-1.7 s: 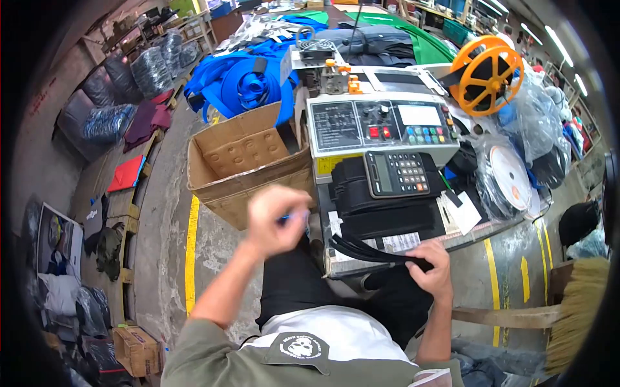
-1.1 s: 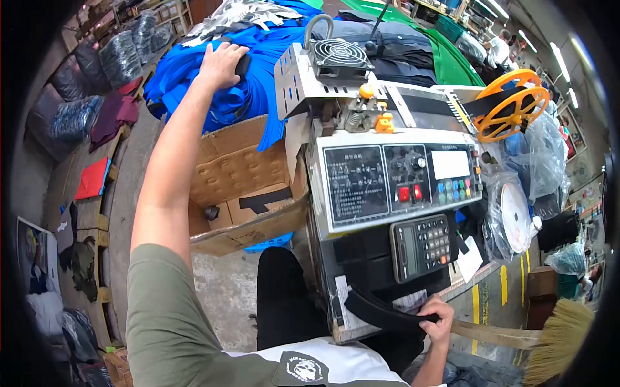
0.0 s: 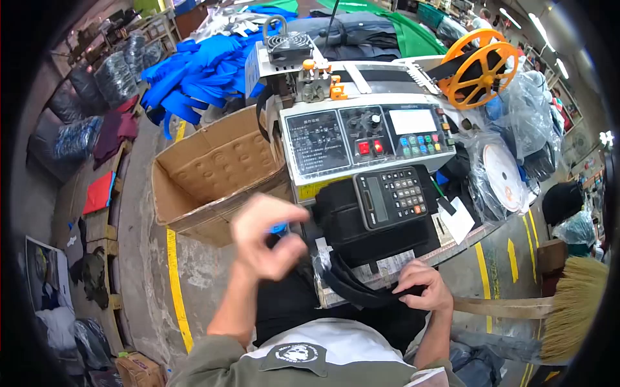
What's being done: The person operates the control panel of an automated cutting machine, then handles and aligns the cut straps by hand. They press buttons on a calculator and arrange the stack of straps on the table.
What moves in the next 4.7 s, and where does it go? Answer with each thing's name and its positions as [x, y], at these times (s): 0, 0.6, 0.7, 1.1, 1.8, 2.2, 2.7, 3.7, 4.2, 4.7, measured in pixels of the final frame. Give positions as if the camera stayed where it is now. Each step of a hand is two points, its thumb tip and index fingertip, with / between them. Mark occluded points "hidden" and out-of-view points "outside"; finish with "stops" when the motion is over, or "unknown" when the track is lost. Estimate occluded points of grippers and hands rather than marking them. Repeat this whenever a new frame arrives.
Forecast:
bundle of black cut straps: [366, 296] [378, 277] [379, 279] [378, 285] [376, 288] [374, 296] [377, 279] [384, 252] stops
left hand: [304, 245]/[302, 217] [351, 291]/[351, 271] [352, 292]/[352, 267] [345, 290]/[350, 268] [340, 292]/[324, 258] [338, 293]/[314, 262] [334, 282]/[322, 258] [352, 273]/[333, 272] [353, 273]/[335, 265] [352, 275]/[345, 258]
right hand: [403, 302]/[397, 293] [413, 278]/[416, 267] [409, 280]/[419, 262] [407, 288]/[415, 271] [410, 285]/[434, 256] [405, 292]/[434, 261] [415, 283]/[428, 266] [419, 243]/[434, 233] [417, 242]/[432, 229] [421, 238]/[431, 236]

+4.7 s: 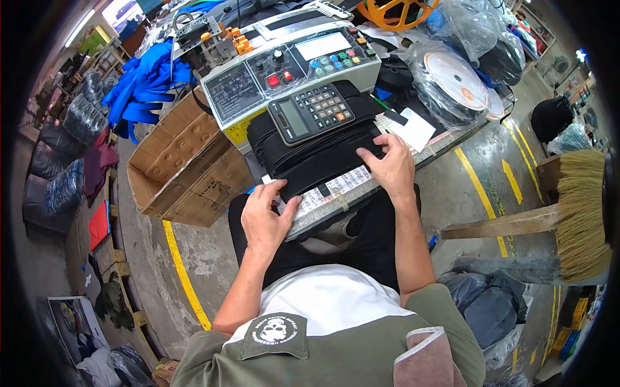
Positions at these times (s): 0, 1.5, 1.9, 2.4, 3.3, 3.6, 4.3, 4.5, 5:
left hand: [297, 200]/[282, 183] [294, 197]/[291, 186] [295, 198]/[291, 183] [299, 199]/[281, 183] [263, 204]/[273, 222] [267, 207]/[278, 223] [276, 207]/[279, 220] [278, 206]/[278, 219] [281, 206]/[278, 215]
right hand: [364, 149]/[378, 146] [367, 162]/[366, 152] [367, 163]/[371, 151] [370, 162]/[374, 145] [378, 158]/[389, 144] [380, 158]/[389, 144] [342, 191]/[347, 185] [288, 236]/[291, 228] [280, 236]/[285, 231]

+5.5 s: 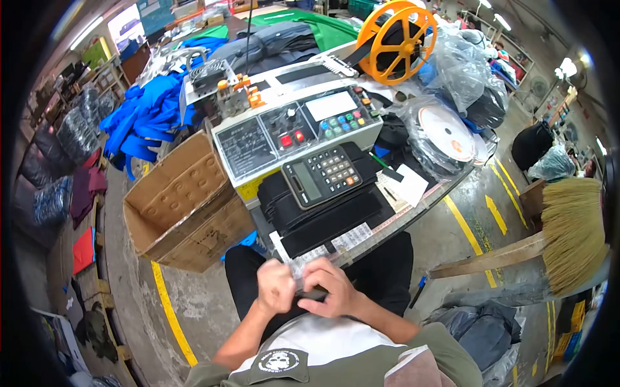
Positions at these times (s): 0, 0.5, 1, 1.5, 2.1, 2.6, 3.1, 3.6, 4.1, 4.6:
left hand: [297, 283]/[290, 289] [308, 275]/[325, 286] [306, 263]/[324, 280] [296, 255]/[319, 276] [324, 273]/[321, 270] [325, 268]/[321, 273] stops
right hand: [300, 303]/[310, 289] [302, 292]/[319, 288] [301, 280]/[319, 275] [302, 273]/[317, 267] [303, 260]/[317, 255] [301, 260]/[316, 255] [301, 261]/[314, 255] [298, 265]/[318, 256] stops

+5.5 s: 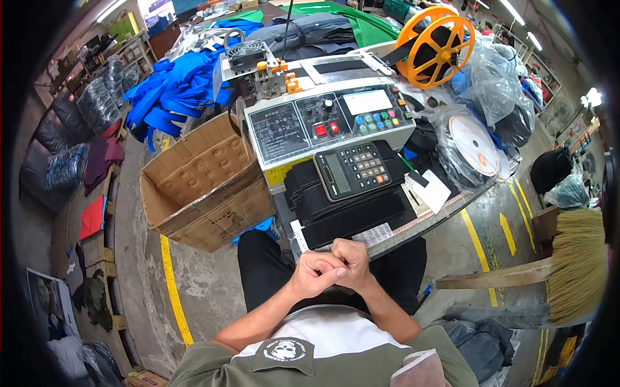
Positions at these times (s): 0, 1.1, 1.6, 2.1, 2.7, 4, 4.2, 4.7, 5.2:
right hand: [316, 262]/[341, 261] [318, 259]/[339, 254] [320, 256]/[340, 249] [320, 254]/[340, 248] [318, 255]/[341, 246] [319, 259]/[345, 255] [319, 261]/[347, 259] stops

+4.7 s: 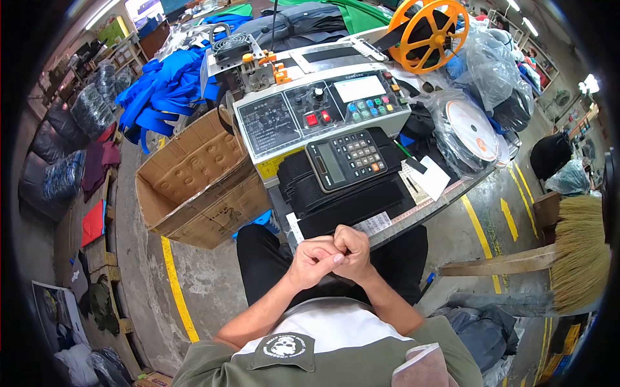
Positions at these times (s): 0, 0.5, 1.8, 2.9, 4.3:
left hand: [339, 258]/[344, 263] [340, 259]/[345, 265] [339, 258]/[343, 265] [339, 259]/[343, 265] [414, 265]/[423, 253]
right hand: [314, 251]/[345, 250] [316, 256]/[347, 255] [316, 255]/[346, 253] [317, 254]/[346, 253] [450, 238]/[446, 237]

